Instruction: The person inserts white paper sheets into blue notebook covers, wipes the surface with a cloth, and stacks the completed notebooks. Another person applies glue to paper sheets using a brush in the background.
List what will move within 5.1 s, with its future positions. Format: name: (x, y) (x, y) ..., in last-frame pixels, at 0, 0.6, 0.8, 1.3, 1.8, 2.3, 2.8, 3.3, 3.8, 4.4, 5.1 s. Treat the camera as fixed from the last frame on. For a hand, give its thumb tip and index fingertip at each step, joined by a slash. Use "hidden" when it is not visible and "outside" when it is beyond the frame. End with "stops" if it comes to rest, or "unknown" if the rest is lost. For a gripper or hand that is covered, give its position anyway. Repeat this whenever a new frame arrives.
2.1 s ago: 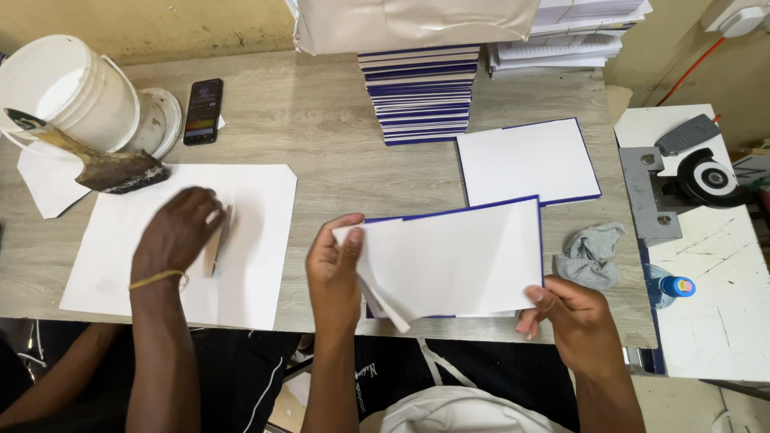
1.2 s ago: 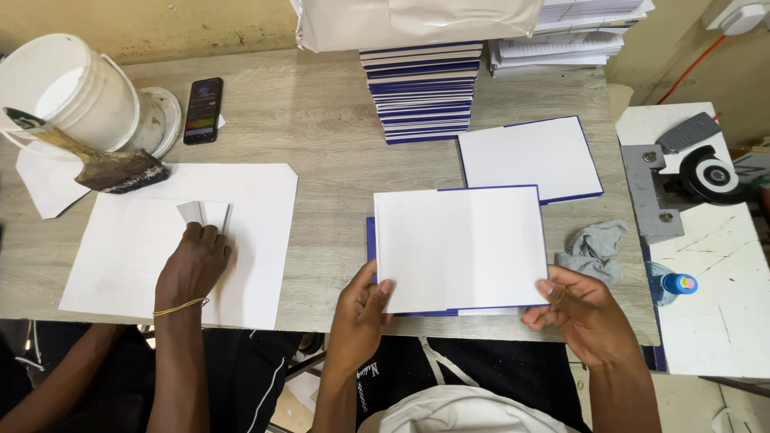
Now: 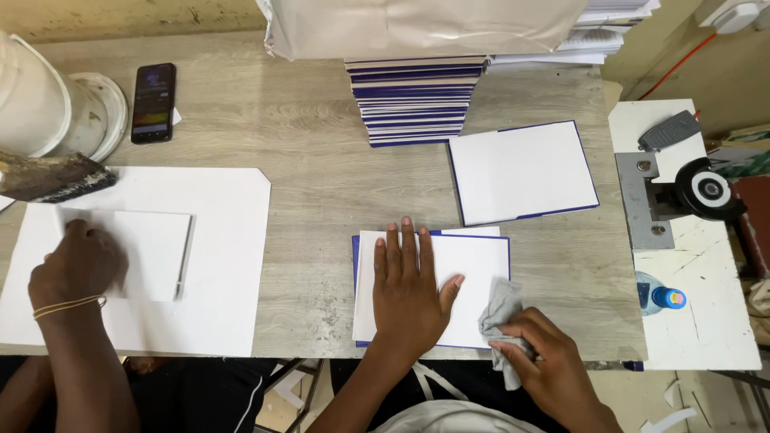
grey cloth: (503, 320) (390, 238) (348, 261) (341, 357) (402, 249) (363, 249) (354, 246) (362, 206) (481, 291) (557, 339) (582, 321)
left hand: (464, 283)/(423, 236) (481, 350)/(472, 306) (468, 340)/(480, 311) (485, 339)/(482, 300) (477, 347)/(483, 336) (469, 346)/(480, 348) (469, 353)/(484, 351) (466, 356)/(479, 353) (454, 360)/(444, 325) (296, 316)/(326, 285) (379, 349)/(351, 303)
right hand: (495, 347)/(498, 336) (410, 264)/(416, 264) (366, 282)/(368, 290) (361, 345)/(363, 343) (434, 268)/(438, 276) (386, 232)/(390, 246) (380, 243)/(380, 257) (384, 224)/(386, 232) (485, 322)/(489, 332) (560, 316)/(556, 318) (517, 313)/(516, 280)

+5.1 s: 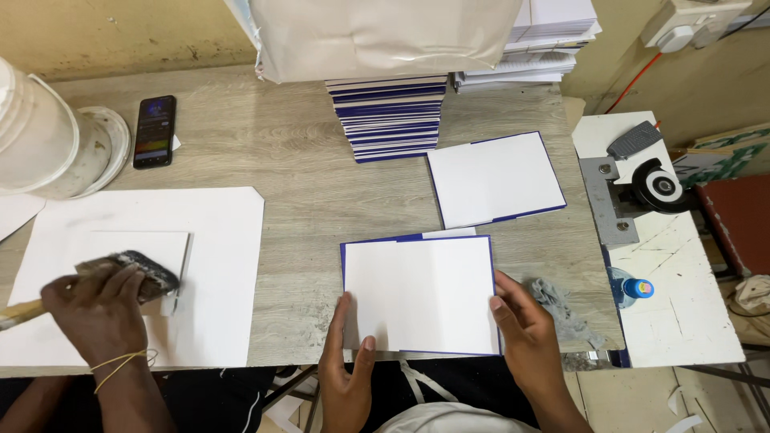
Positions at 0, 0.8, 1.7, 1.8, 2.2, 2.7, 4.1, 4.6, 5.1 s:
blue and white notebook cover with white lining: (420, 295) (498, 154) (505, 182) (507, 183) (523, 171) (503, 186) (500, 188) (489, 177) (493, 185)
small stack of lined notebook covers: (496, 180) (496, 180) (504, 194) (505, 192) (523, 143) (502, 173) (501, 169) (490, 159) (492, 171)
left hand: (369, 342)/(343, 303) (421, 181)/(424, 173) (474, 169)/(445, 170) (481, 172)/(456, 166) (470, 178)/(464, 141) (449, 197)/(448, 182) (477, 199)/(471, 177) (472, 193)/(464, 176) (493, 193)/(465, 174)
right hand: (496, 305)/(496, 277) (572, 166)/(569, 158) (542, 186)/(556, 158) (545, 185)/(559, 159) (561, 178)/(584, 152) (535, 198)/(563, 182) (514, 200)/(511, 181) (505, 197)/(511, 184) (501, 195)/(511, 185)

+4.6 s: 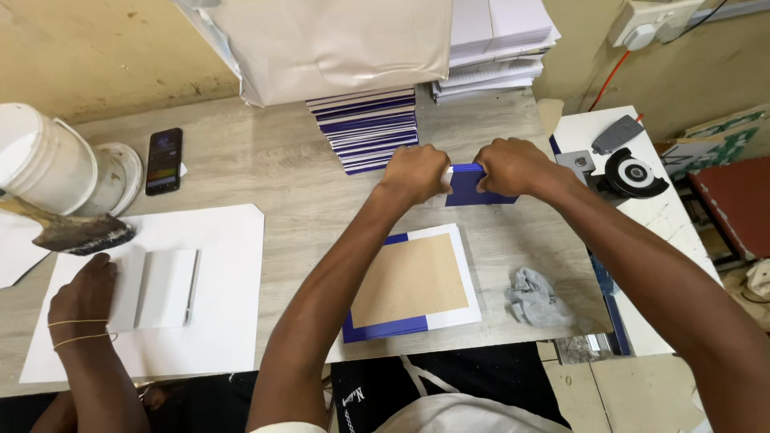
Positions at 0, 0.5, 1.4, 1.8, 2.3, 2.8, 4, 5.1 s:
blue and white notebook cover with white lining: (467, 185) (469, 192) (498, 188) stops
white paper sheet: hidden hidden hidden (180, 234) (180, 234) (323, 216) outside (398, 309)
left hand: (452, 201)/(444, 187) (468, 200)/(443, 184) (506, 178)/(482, 154) (505, 179)/(482, 153) (434, 205)/(430, 202) (326, 200)/(324, 194) (401, 428)/(398, 425) (344, 295)/(333, 284)
right hand: (483, 203)/(488, 191) (477, 201)/(487, 191) (492, 134)/(505, 140) (520, 153)/(530, 185) (516, 159)/(525, 186) (584, 290)/(583, 330) outside/(420, 422) (460, 274)/(468, 266)

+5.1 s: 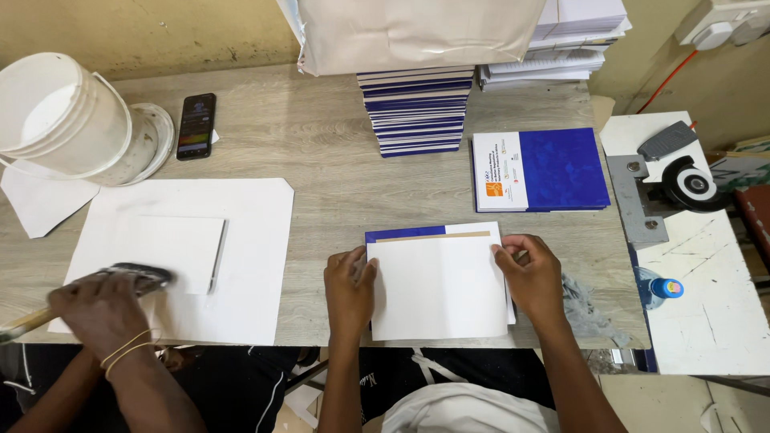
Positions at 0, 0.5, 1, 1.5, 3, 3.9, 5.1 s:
white paper sheet: (438, 287) (439, 290) (453, 315) (464, 324) (461, 340) (424, 307) (435, 271)
blue and white notebook cover: (438, 272) (436, 277) (446, 290) (454, 301) (452, 318) (421, 301) (435, 271)
left hand: (375, 269)/(363, 256) (382, 270)/(361, 255) (369, 296)/(361, 270) (367, 314)/(361, 296) (351, 316)/(365, 307) (327, 289)/(347, 291) (369, 302)/(357, 286)
right hand: (496, 259)/(505, 252) (503, 269)/(513, 248) (535, 269)/(532, 283) (554, 274)/(549, 304) (567, 288)/(536, 286) (511, 324)/(512, 349) (548, 309)/(558, 277)

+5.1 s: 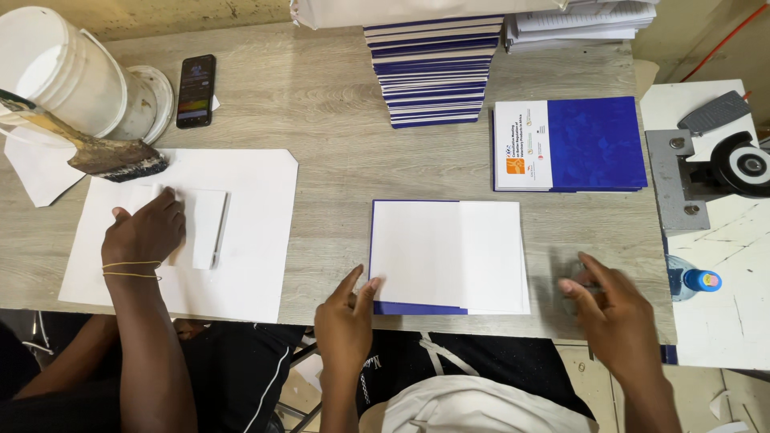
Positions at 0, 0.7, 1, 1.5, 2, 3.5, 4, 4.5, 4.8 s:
grey cloth: (582, 286) (503, 215) (506, 308) (406, 212) (362, 225) (413, 278) (517, 260) (564, 262) (564, 262)
left hand: (372, 284)/(360, 266) (493, 261)/(464, 220) (491, 261)/(459, 218) (515, 313)/(479, 259) (506, 311)/(483, 261) (324, 225)/(373, 205) (315, 236)/(350, 211) (343, 248)/(355, 219) (336, 239)/(346, 217)
right hand: (564, 297)/(578, 262) (516, 222)/(505, 210) (526, 320)/(512, 299) (415, 217)/(419, 213) (375, 233)/(372, 237) (397, 315)/(390, 318) (534, 268)/(535, 267) (611, 239)/(617, 284) (585, 230)/(585, 246)

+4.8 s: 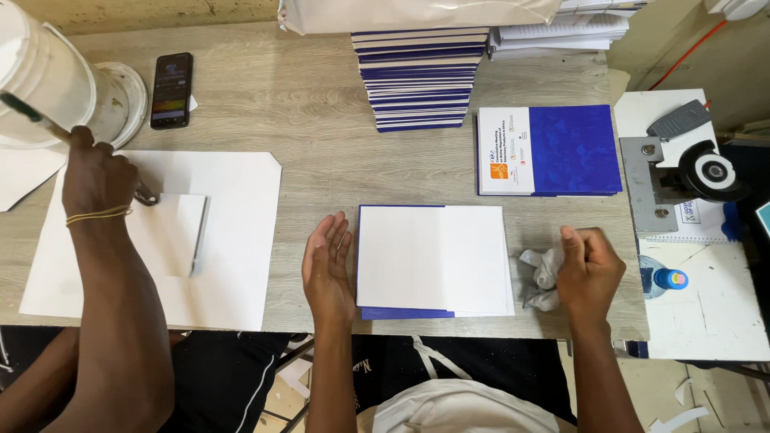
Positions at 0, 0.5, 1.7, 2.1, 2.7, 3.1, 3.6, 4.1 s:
blue and white notebook cover with white lining: (547, 150) (547, 150) (533, 110) (587, 80) (553, 119) hidden hidden hidden
small stack of lined notebook covers: hidden hidden hidden (587, 78) (553, 117) hidden hidden hidden
white paper sheet: (433, 259) (437, 253) (544, 158) (571, 135) (545, 153) (524, 151) (528, 154) (530, 158)
blue and white notebook cover: (433, 259) (437, 253) (544, 158) (571, 135) (545, 151) (524, 151) (528, 154) (530, 158)
left hand: (325, 246)/(334, 224) (382, 225)/(356, 203) (504, 133)/(474, 136) (514, 123)/(517, 88) (476, 153)/(467, 117) (479, 143)/(455, 123) (489, 135)/(458, 142) (504, 123)/(463, 147)
right hand: (568, 235)/(568, 251) (489, 237)/(512, 213) (593, 149)/(619, 145) (626, 143)/(636, 125) (591, 176)/(622, 138) (579, 155)/(593, 128) (574, 149)/(592, 137) (575, 152)/(597, 142)

